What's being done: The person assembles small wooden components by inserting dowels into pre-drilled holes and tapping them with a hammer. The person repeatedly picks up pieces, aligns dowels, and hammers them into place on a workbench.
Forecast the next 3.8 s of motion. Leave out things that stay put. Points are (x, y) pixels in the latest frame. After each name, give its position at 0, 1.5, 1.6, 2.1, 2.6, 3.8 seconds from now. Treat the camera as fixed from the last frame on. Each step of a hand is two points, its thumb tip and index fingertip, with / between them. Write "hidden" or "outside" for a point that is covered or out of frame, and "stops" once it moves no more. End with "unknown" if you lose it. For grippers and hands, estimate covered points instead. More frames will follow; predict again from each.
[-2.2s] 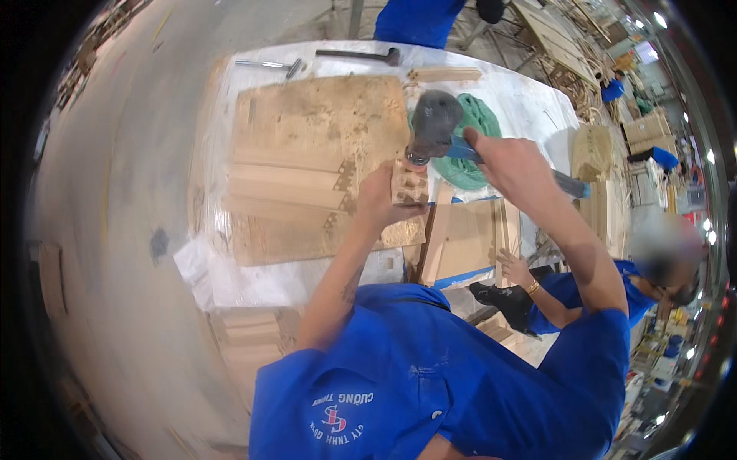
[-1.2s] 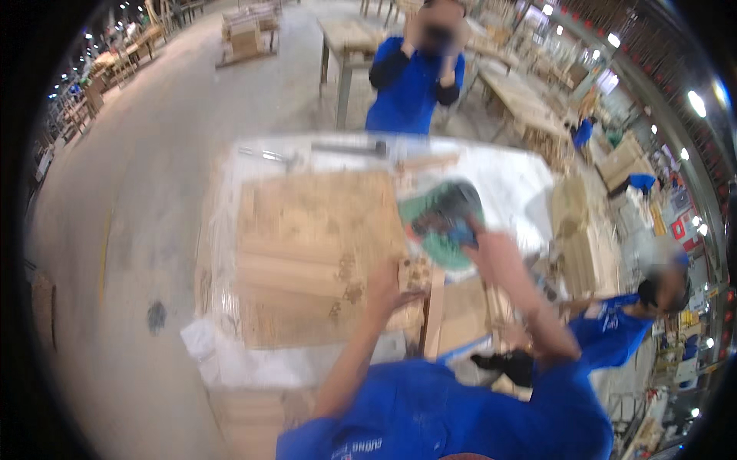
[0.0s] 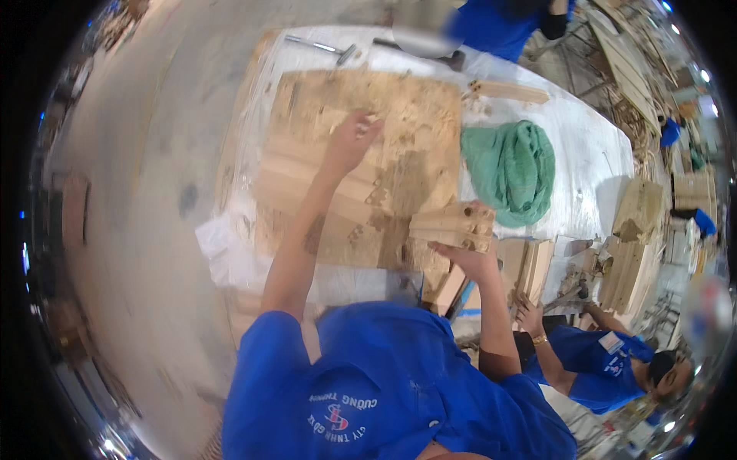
bundle of drilled wooden slats: (456, 228) (418, 222) (418, 222) (421, 227) (410, 221) (439, 218)
left hand: (385, 125)/(372, 114) (420, 217)/(424, 203) (418, 218)/(423, 206) (417, 225)/(426, 213) (408, 221)/(419, 209) (459, 243)/(448, 195)
right hand: (431, 249)/(452, 215) (404, 249)/(427, 200) (406, 249)/(427, 200) (406, 251)/(428, 207) (399, 250)/(418, 205) (420, 248)/(446, 205)

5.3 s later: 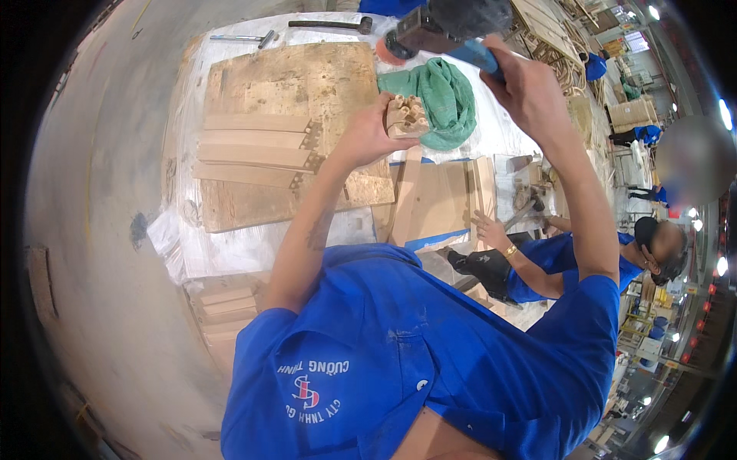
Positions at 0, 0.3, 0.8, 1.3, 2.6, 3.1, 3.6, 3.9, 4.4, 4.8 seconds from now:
blue-handled mallet: (470, 51) (471, 43) (449, 57) (454, 74) (450, 111) (472, 108) (489, 128) (432, 191) (422, 209) (389, 225)
bundle of drilled wooden slats: (407, 118) (407, 122) (394, 119) (394, 117) (386, 111) (383, 115) (370, 120) (356, 130) (355, 122) (346, 122)
left hand: (418, 142)/(397, 101) (415, 143)/(398, 102) (408, 139)/(389, 97) (406, 142)/(388, 103) (402, 131)/(381, 92) (397, 138)/(376, 98) (383, 136)/(367, 103) (375, 138)/(371, 105) (374, 128)/(370, 96) (367, 132)/(360, 101)
right hand: (481, 76)/(474, 49) (482, 72)/(475, 45) (481, 79)/(474, 52) (477, 97)/(466, 67) (478, 138)/(477, 111) (483, 136)/(485, 105) (474, 140)/(481, 112) (416, 206)/(421, 199) (404, 224)/(408, 220) (378, 235)/(382, 230)

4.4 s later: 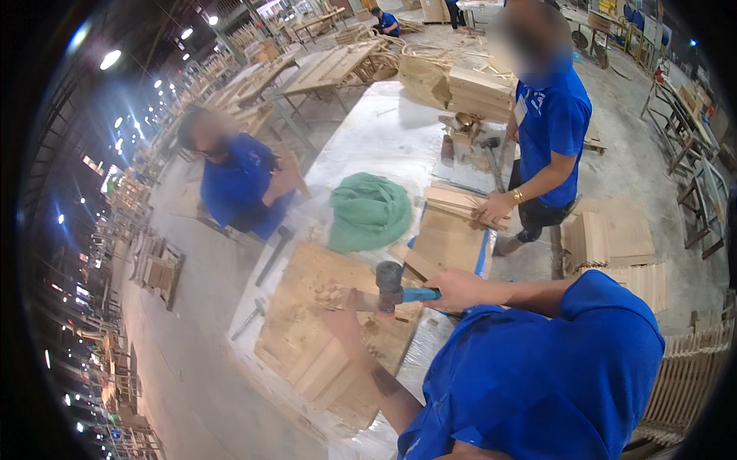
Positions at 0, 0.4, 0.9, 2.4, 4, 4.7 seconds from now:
blue-handled mallet: (415, 294) (416, 319) (419, 340) (379, 404) (385, 411) (389, 387)
bundle of drilled wooden slats: (343, 299) (341, 305) (345, 303) (346, 305) (346, 315) (349, 306)
left hand: (354, 288)/(331, 279) (354, 295)/(331, 287) (360, 293)/(329, 285) (362, 296)/(335, 291) (355, 305)/(338, 299) (364, 296)/(341, 289)
right hand: (429, 305)/(432, 299) (427, 328)/(428, 322) (425, 352)/(429, 343) (360, 446)/(393, 428) (386, 439)/(434, 454) (398, 419)/(407, 426)

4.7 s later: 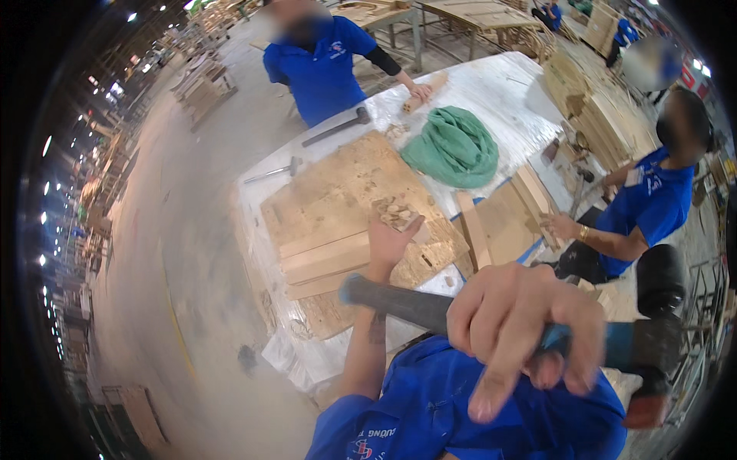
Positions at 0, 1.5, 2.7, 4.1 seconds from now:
blue-handled mallet: (558, 338) (466, 197) (452, 183) (510, 241)
bundle of drilled wooden slats: (400, 217) (413, 188) stops
left hand: (421, 217)/(402, 196) (431, 203)/(398, 184) (432, 201)/(400, 185) (431, 202)/(383, 178)
right hand: (547, 380)/(563, 390) (458, 208)/(464, 190) (455, 196)/(462, 180) (511, 250)/(518, 240)

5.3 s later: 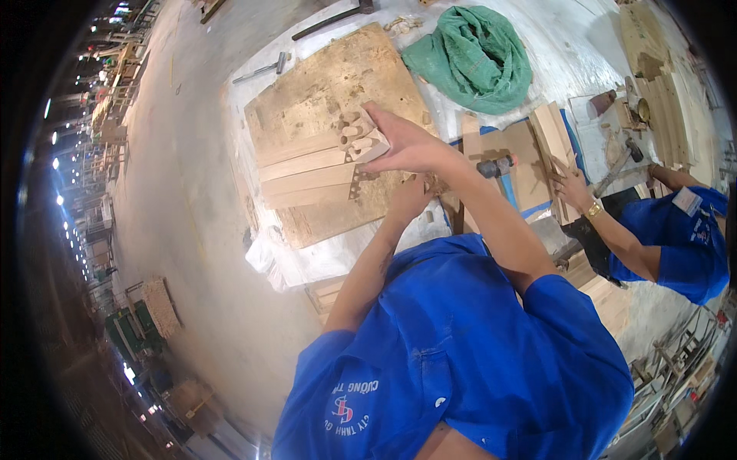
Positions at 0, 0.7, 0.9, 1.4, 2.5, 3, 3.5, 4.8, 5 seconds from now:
small wooden dowel: hidden hidden hidden hidden hidden hidden (334, 162) (350, 147) (345, 143)
left hand: (436, 187)/(425, 176) (325, 154)/(317, 141) (330, 154)/(326, 142) (332, 149)/(330, 142) (434, 218)/(431, 200) (429, 231)/(431, 225) (333, 171)/(327, 157) (341, 159)/(344, 142) (344, 161)/(329, 135)
right hand: (364, 171)/(358, 109) (363, 175)/(373, 103) (359, 176)/(358, 109) (363, 169)/(357, 118) (366, 169)/(376, 102) (360, 172)/(359, 109) (358, 171)/(356, 113) (360, 169)/(358, 101) (360, 167)/(360, 96)

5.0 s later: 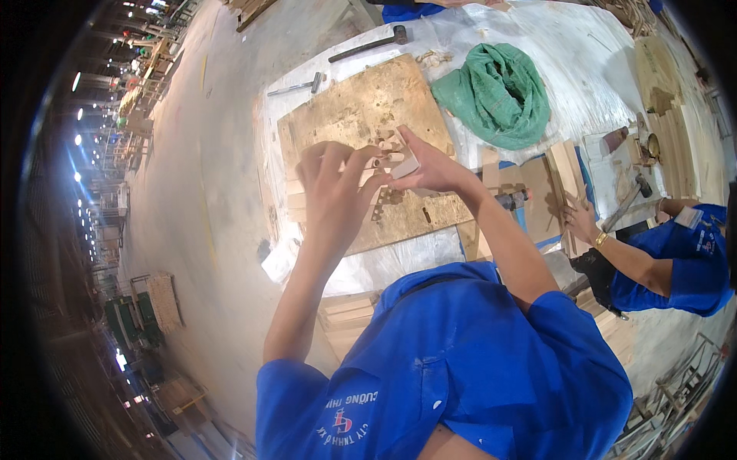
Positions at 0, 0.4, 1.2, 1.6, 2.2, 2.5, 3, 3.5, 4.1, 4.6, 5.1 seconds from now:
blue-handled mallet: (519, 215) (519, 215) (519, 215) (519, 215) (519, 215) (519, 215) (519, 215) (519, 215) (519, 215) (518, 220) (480, 164)
bundle of drilled wooden slats: (400, 156) (398, 157) (387, 144) (387, 149) (389, 165) (390, 170) (386, 163) (392, 163) (388, 147) (364, 158) (378, 157)
left hand: (383, 178)/(373, 153) (420, 184)/(377, 133) (419, 163)/(379, 126) (410, 162)/(371, 137) (413, 155)/(369, 154) (417, 165)/(370, 156) (403, 178)/(390, 145) (410, 177)/(394, 149) (402, 153)/(384, 128) (385, 159)/(365, 138) (397, 159)/(373, 138)
right hand: (393, 187)/(398, 122) (397, 188)/(394, 136) (387, 187)/(381, 124) (383, 177)/(380, 143) (397, 169)/(390, 156) (391, 181)/(389, 160) (392, 199)/(376, 168) (399, 195)/(387, 161) (393, 184)/(403, 119) (514, 236)/(529, 224) (498, 185)/(497, 189)

